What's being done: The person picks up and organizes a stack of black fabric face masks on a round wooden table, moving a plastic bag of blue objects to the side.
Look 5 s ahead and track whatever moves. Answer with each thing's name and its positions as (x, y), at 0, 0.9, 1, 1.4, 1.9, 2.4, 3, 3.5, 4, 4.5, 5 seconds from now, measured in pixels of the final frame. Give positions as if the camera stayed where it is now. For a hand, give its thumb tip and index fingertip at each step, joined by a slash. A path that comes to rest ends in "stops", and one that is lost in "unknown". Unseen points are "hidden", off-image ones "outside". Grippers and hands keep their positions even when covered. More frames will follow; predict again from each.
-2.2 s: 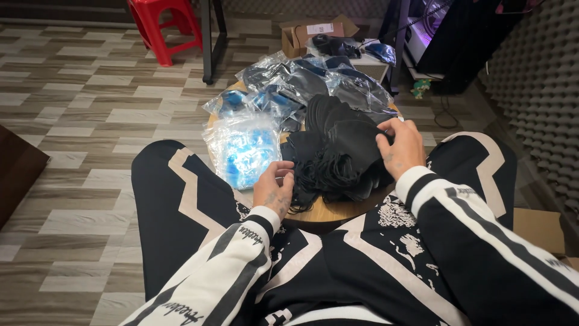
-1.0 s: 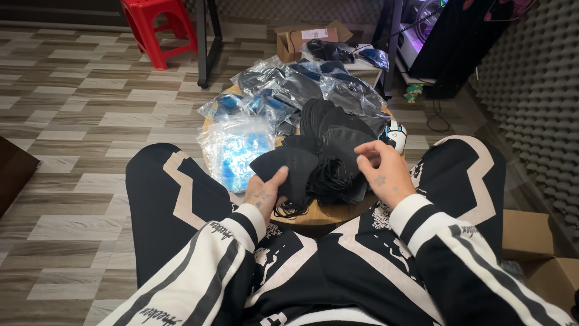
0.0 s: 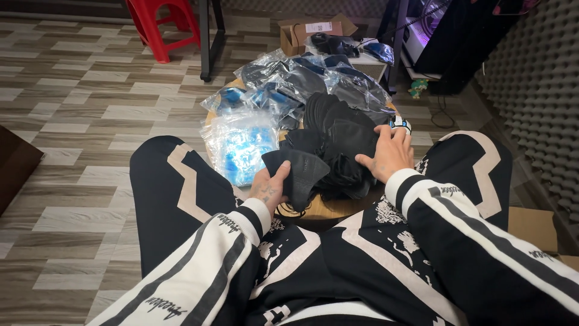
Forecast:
stack of black face masks: (298, 173) (291, 171) (275, 161) (278, 159) (304, 178) (307, 178) (296, 175) (300, 178) (298, 177) (298, 175) (274, 161)
black face mask: (351, 142) (338, 161) (316, 168) (304, 176) (304, 178) hidden hidden hidden hidden hidden hidden
black face mask: hidden hidden hidden hidden hidden (351, 137) (351, 137) (351, 137) (351, 142) (356, 139) (304, 176)
left hand: (292, 157)/(284, 167) (289, 155)/(281, 164) (291, 155)/(283, 164) (289, 147)/(291, 161) (289, 145)/(291, 161) (279, 143)/(297, 141) (287, 158)/(282, 173) (289, 159)/(283, 174) (289, 158)/(284, 171) (288, 157)/(283, 169) (287, 154)/(284, 166)
right hand: (360, 157)/(378, 132) (355, 138)/(352, 133) (339, 149)/(336, 143) (325, 160)/(327, 156) (323, 158)/(319, 160) (325, 158)/(319, 162) (340, 152)/(338, 149) (357, 157)/(371, 134) (371, 144)/(377, 131) (387, 127)/(382, 123) (329, 158)/(324, 152)

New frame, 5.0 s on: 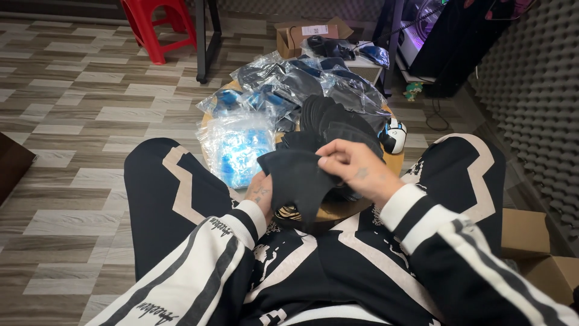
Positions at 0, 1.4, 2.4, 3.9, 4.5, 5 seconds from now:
stack of black face masks: (271, 164) (302, 179) (298, 182) (267, 165) (296, 181) (302, 182)
black face mask: hidden (348, 144) (348, 144) (310, 181) (300, 179) (302, 182)
left hand: (283, 157)/(280, 169) (273, 145)/(291, 142) (285, 161)/(283, 174) (280, 158)/(280, 170) (277, 143)/(285, 165) (265, 144)/(288, 145)
right hand: (325, 161)/(321, 155) (319, 163)/(313, 167) (357, 160)/(369, 140) (327, 158)/(323, 157) (324, 167)/(325, 162) (321, 164)/(319, 164)

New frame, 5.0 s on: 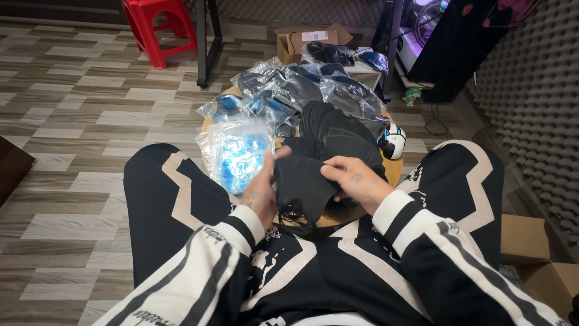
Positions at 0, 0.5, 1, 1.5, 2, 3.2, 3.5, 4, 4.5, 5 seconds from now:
black face mask: hidden (346, 146) (346, 146) (346, 146) (348, 155) (304, 183) (303, 185) hidden hidden hidden
left hand: (267, 149)/(289, 150) (269, 150)/(290, 151) (281, 163)/(282, 174) (285, 164)/(284, 176) (284, 164)/(284, 175) (286, 156)/(291, 169) (285, 156)/(283, 173) (268, 149)/(288, 145) (290, 159)/(295, 168) (278, 165)/(276, 178)
right hand: (322, 169)/(320, 169) (321, 166)/(314, 171) (342, 158)/(341, 155) (356, 167)/(368, 145) (369, 152)/(372, 145) (330, 168)/(332, 165) (324, 167)/(327, 163) (323, 164)/(317, 174) (318, 162)/(315, 168) (353, 158)/(355, 150)

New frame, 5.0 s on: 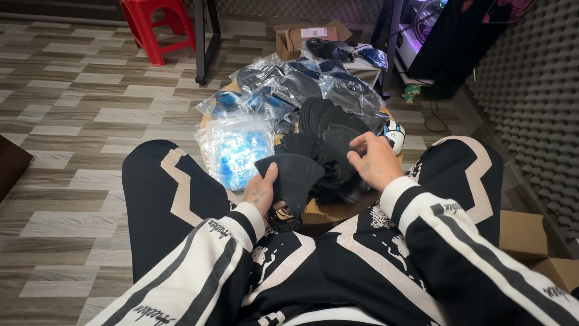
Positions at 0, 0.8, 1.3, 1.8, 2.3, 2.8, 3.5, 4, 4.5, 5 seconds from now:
stack of black face masks: (293, 178) (295, 179) (294, 178) (270, 163) (292, 180) (300, 179) stops
black face mask: (340, 143) (346, 147) (346, 147) (303, 187) (299, 176) (300, 179) hidden hidden hidden hidden
left hand: (276, 162)/(274, 174) (281, 162)/(278, 174) (280, 161)/(277, 173) (277, 158)/(276, 170) (286, 157)/(290, 167) (282, 153)/(286, 170) (267, 146)/(289, 144) (279, 159)/(275, 168) (283, 159)/(280, 168) (283, 159)/(280, 169)
right hand: (352, 154)/(354, 146) (362, 155)/(373, 141) (368, 144)/(368, 142) (323, 163)/(315, 165) (323, 165)/(326, 160) (322, 161)/(322, 165) (318, 163)/(315, 174) (339, 159)/(341, 158) (351, 165)/(366, 139) (365, 150)/(368, 136)

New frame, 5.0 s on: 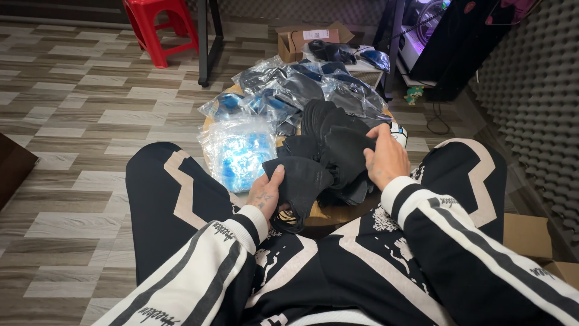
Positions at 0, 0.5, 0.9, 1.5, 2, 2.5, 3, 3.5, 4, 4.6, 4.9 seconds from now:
stack of black face masks: (300, 180) (298, 179) (272, 166) (298, 183) (304, 182) (304, 181) (298, 177) (295, 177) (295, 178) (290, 173) (272, 163)
black face mask: (348, 149) (353, 143) (308, 175) (304, 179) (304, 182) hidden hidden hidden hidden hidden hidden
black face mask: hidden hidden hidden hidden hidden (348, 143) (348, 143) (348, 143) (348, 150) (355, 145) (311, 176)
left hand: (286, 161)/(282, 171) (283, 162)/(280, 170) (281, 160)/(277, 168) (286, 154)/(287, 167) (283, 152)/(286, 158) (271, 146)/(290, 141) (280, 162)/(280, 174) (280, 162)/(275, 171) (280, 163)/(276, 172) (273, 160)/(274, 169) (279, 157)/(278, 166)
right hand: (368, 152)/(371, 138) (384, 134)/(382, 128) (328, 159)/(323, 149) (324, 165)/(326, 160) (321, 162)/(321, 167) (319, 157)/(318, 169) (332, 159)/(333, 159) (357, 159)/(369, 141) (367, 150)/(374, 139) (389, 131)/(387, 127) (333, 157)/(328, 152)

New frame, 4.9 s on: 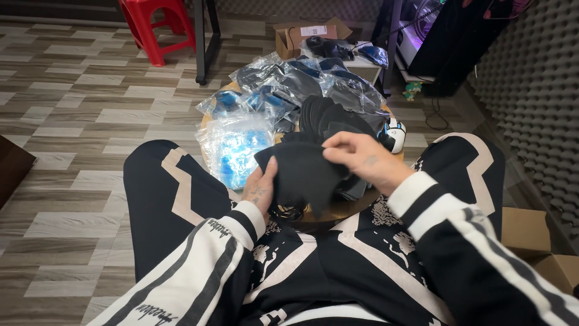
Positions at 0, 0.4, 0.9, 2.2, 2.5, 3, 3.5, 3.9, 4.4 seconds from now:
stack of black face masks: (270, 160) (294, 177) (301, 178) (295, 174) (296, 174) (297, 174) (292, 173) (287, 168) (294, 178)
black face mask: hidden hidden hidden (343, 143) (343, 143) (343, 143) (347, 143) (343, 166) (301, 173)
left hand: (276, 154)/(276, 163) (288, 154)/(288, 162) (281, 153)/(284, 167) (277, 158)/(277, 167) (279, 157)/(277, 167) (280, 157)/(278, 166) (274, 157)/(273, 165) (272, 153)/(272, 160) (283, 155)/(282, 160)
right hand: (331, 154)/(326, 149) (324, 159)/(328, 156) (323, 158)/(324, 160) (347, 155)/(348, 154) (355, 157)/(363, 144) (356, 156)/(371, 137) (373, 140)/(373, 137) (354, 145)/(353, 144) (324, 157)/(324, 154)

